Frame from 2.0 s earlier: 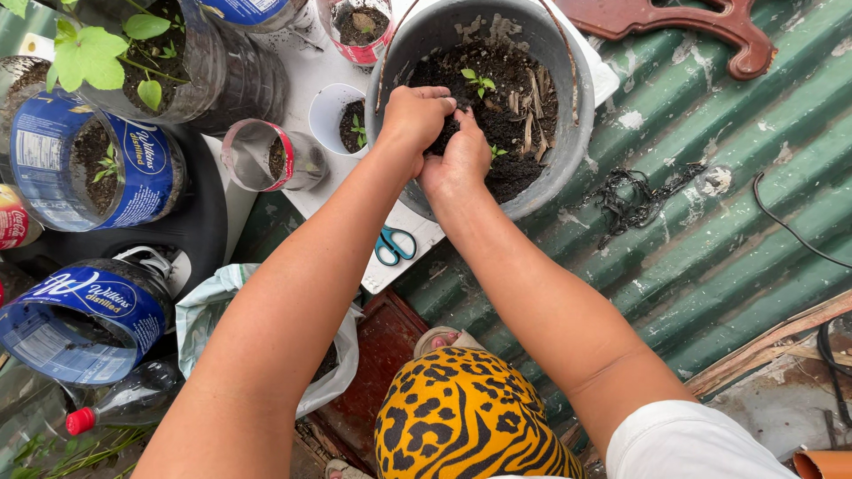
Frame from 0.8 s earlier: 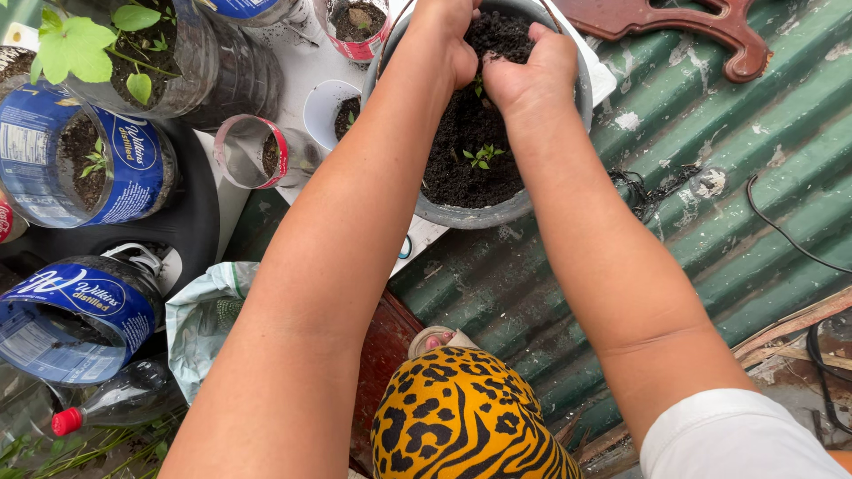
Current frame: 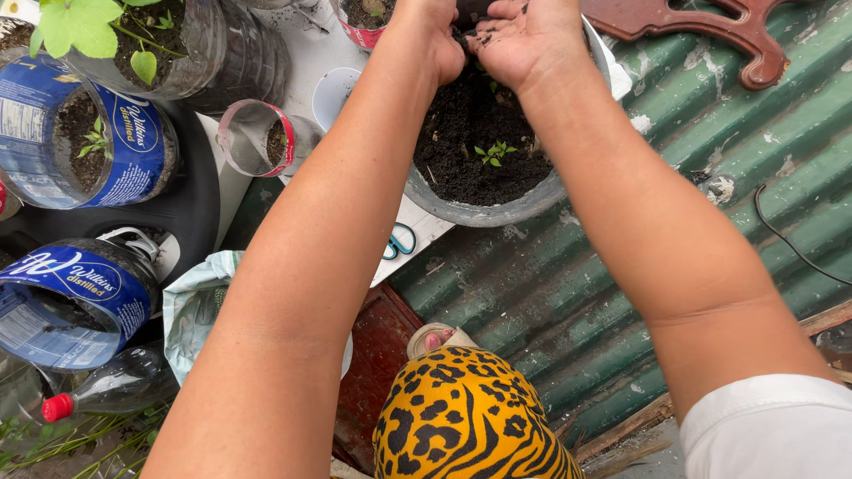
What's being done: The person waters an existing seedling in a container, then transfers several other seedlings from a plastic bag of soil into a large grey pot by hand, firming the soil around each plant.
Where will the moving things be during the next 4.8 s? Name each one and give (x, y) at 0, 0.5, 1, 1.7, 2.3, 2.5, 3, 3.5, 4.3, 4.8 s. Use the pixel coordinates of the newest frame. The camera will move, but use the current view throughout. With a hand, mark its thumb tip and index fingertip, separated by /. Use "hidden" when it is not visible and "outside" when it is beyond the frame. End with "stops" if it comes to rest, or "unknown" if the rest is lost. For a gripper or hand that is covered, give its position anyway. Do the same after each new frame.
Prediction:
plastic bag of soil: (206, 317) (206, 317) (206, 317) (206, 317) (206, 317) (206, 317) (265, 333) (250, 343) (271, 334) (289, 318)
left hand: outside (449, 2)/(452, 32) (453, 16)/(458, 47) (491, 65)/(483, 57) (352, 110)/(344, 70) (227, 245)/(202, 211) (259, 364)/(224, 355) (235, 365)/(215, 359) (257, 344)/(246, 346) (274, 318)/(265, 323)
right hand: outside outside/(473, 17) (465, 6)/(471, 23) (513, 10)/(507, 27) (395, 32)/(373, 40) (251, 225)/(221, 222) (349, 338)/(349, 333) (361, 372)/(365, 356) (317, 276)/(307, 249) (324, 290)/(325, 293)

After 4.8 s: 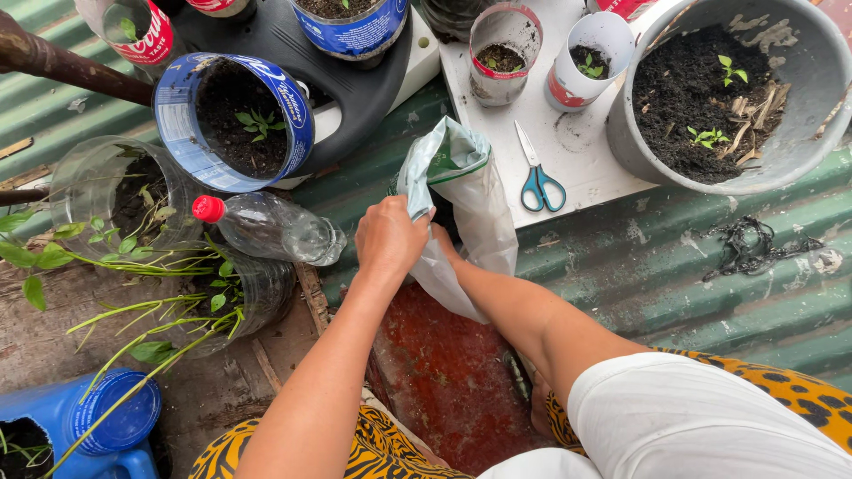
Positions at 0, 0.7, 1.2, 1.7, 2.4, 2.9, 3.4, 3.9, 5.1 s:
plastic bag of soil: (459, 213) (433, 210) (397, 198) stops
handful of dark soil: hidden (409, 235) (413, 224) (402, 219) (434, 174) (723, 99) (765, 124) (753, 129) (780, 117)
left hand: (432, 210)/(411, 214) (400, 212)/(372, 214) (399, 185)/(381, 180) (365, 214)/(383, 209) (403, 172)/(423, 154) (680, 63)/(683, 85) (762, 84)/(731, 105) (755, 91)/(739, 109) (766, 102)/(758, 111)
right hand: (411, 228)/(406, 231) (404, 211)/(392, 217) (408, 197)/(395, 205) (410, 190)/(402, 195) (442, 139)/(434, 145) (782, 75)/(760, 67) (828, 122)/(800, 110) (800, 123)/(798, 102) outside/(801, 62)

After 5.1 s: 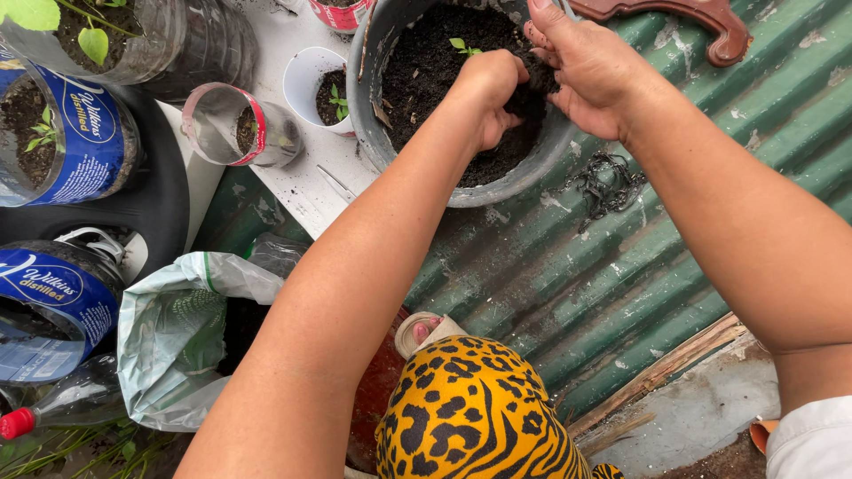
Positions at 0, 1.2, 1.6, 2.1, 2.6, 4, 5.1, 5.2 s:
plastic bag of soil: (202, 335) (202, 335) (202, 335) (202, 335) (202, 335) (202, 335) (244, 337) (243, 326)
left hand: (522, 66)/(528, 69) (461, 71)/(465, 63) (431, 88)/(436, 82) (443, 128)/(454, 65) (452, 117)/(473, 79) (430, 150)/(430, 138) (195, 374)/(176, 359) (205, 367)/(185, 359)
right hand: (546, 4)/(523, 20) (518, 110)/(516, 117) (535, 89)/(538, 86) (525, 83)/(498, 58) (527, 76)/(524, 71) (470, 163)/(445, 150) (314, 249)/(314, 238) (313, 238)/(313, 228)

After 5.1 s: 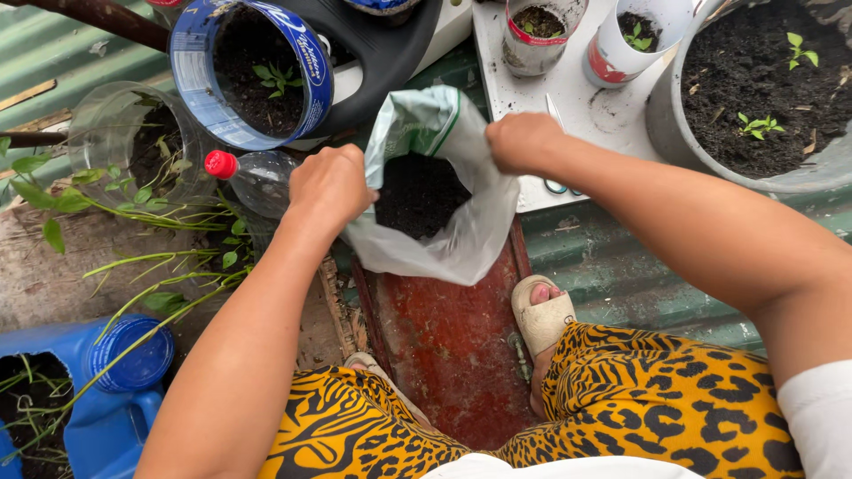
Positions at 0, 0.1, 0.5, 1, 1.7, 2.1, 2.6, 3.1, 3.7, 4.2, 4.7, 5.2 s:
plastic bag of soil: (426, 189) (446, 175) (406, 181) (448, 180) (480, 189) (451, 200) (463, 185) (434, 181) stops
handful of dark soil: hidden hidden hidden hidden hidden hidden hidden hidden (439, 191) (440, 182) (461, 188) (644, 84)
left hand: (367, 196)/(355, 174) (396, 191)/(376, 176) (365, 205)/(329, 190) (415, 219)/(390, 199) (456, 189)/(430, 187) (463, 189)/(437, 192) (447, 157)/(421, 159) (467, 194)/(466, 141) (427, 140)/(427, 153) (408, 180)/(420, 167) (422, 185)/(439, 168) (589, 60)/(609, 55)
right hand: (507, 153)/(505, 146) (521, 141)/(521, 134) (420, 207)/(407, 203) (413, 185)/(413, 165) (417, 217)/(407, 216) (414, 227)/(400, 233) (435, 163)/(419, 172) (434, 161)/(423, 168) (434, 155)/(418, 167) (450, 150)/(432, 156) (469, 157)/(455, 160) (682, 45)/(652, 47)

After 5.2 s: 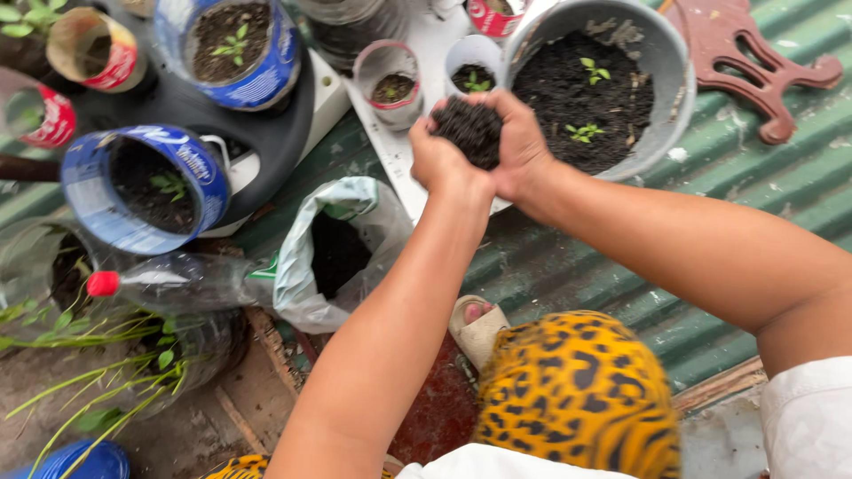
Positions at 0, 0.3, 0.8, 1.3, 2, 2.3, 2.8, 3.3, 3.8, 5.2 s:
handful of dark soil: (469, 130) (588, 48) (564, 76) (575, 81) (564, 84) hidden hidden hidden hidden hidden
left hand: (424, 119)/(437, 112) (538, 26)/(555, 35) (545, 39)/(539, 60) (556, 52)/(558, 62) (556, 79)/(551, 80) (556, 95)/(566, 87) (577, 110)/(594, 97) (569, 99)/(586, 91) (601, 104)/(613, 100) (557, 61)/(569, 39)
right hand: (479, 98)/(458, 104) (616, 8)/(594, 10) (576, 40)/(568, 42) (576, 46)/(571, 45) (575, 93)/(567, 71) (588, 111)/(573, 94) (616, 117)/(591, 110) (643, 124)/(617, 115) (638, 117)/(625, 110) unknown

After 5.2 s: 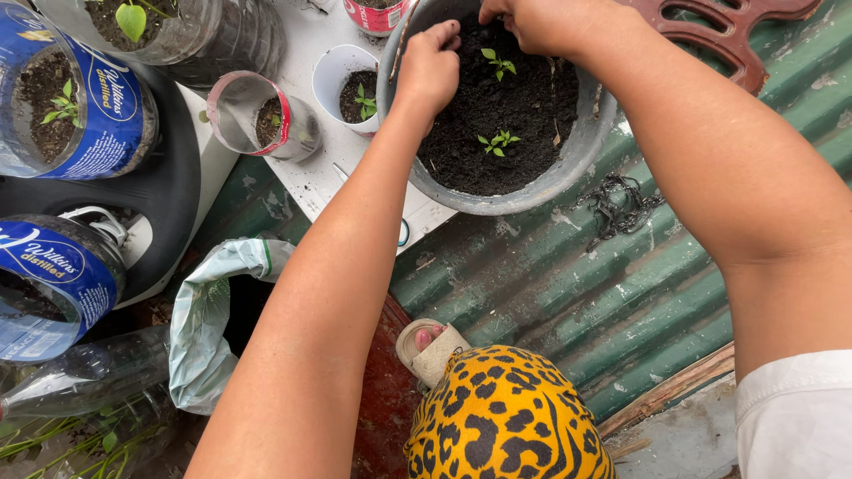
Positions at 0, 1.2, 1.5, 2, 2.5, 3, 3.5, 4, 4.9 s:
plastic bag of soil: (226, 317) (226, 317) (226, 317) (226, 317) (226, 317) (226, 317) (222, 367) (224, 377) (221, 391)
left hand: (447, 54)/(456, 22) (465, 93)/(459, 33) (448, 76)/(422, 18) (435, 63)/(425, 28) (442, 91)/(419, 50) (244, 332)/(158, 271) (183, 399)/(156, 392) (180, 412)/(167, 428) (218, 388)/(204, 375)

